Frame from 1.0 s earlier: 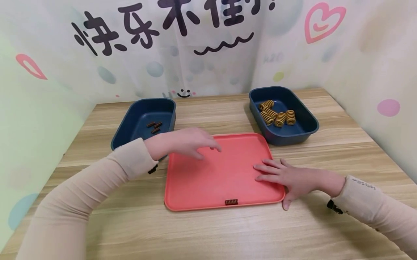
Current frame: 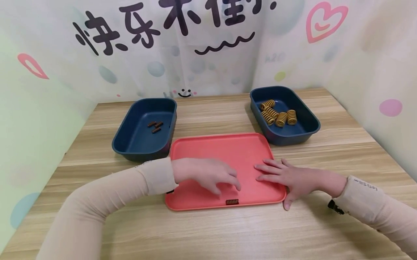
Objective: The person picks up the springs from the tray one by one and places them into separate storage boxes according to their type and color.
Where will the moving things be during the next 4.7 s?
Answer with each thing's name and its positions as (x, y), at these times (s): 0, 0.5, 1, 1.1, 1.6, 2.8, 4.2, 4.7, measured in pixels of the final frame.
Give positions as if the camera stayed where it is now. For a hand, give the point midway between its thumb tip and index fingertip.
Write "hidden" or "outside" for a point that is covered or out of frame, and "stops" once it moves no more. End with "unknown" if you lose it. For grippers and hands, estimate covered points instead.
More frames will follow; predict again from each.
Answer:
small brown spring: (232, 201) (232, 201) (233, 202) (232, 202) (231, 201) (223, 182) (204, 152) (194, 142)
left hand: (228, 194) (231, 201) (231, 201) (231, 202) (230, 201) (223, 184) (204, 154) (195, 143)

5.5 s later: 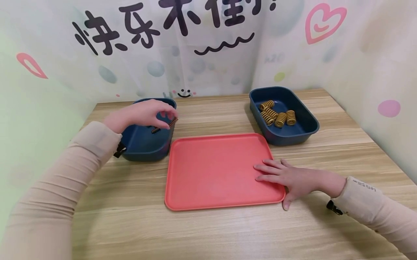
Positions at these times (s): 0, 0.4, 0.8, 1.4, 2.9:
small brown spring: (173, 123) (163, 118) (158, 117) (156, 121) hidden
left hand: (173, 123) (163, 119) (159, 118) (156, 121) unknown

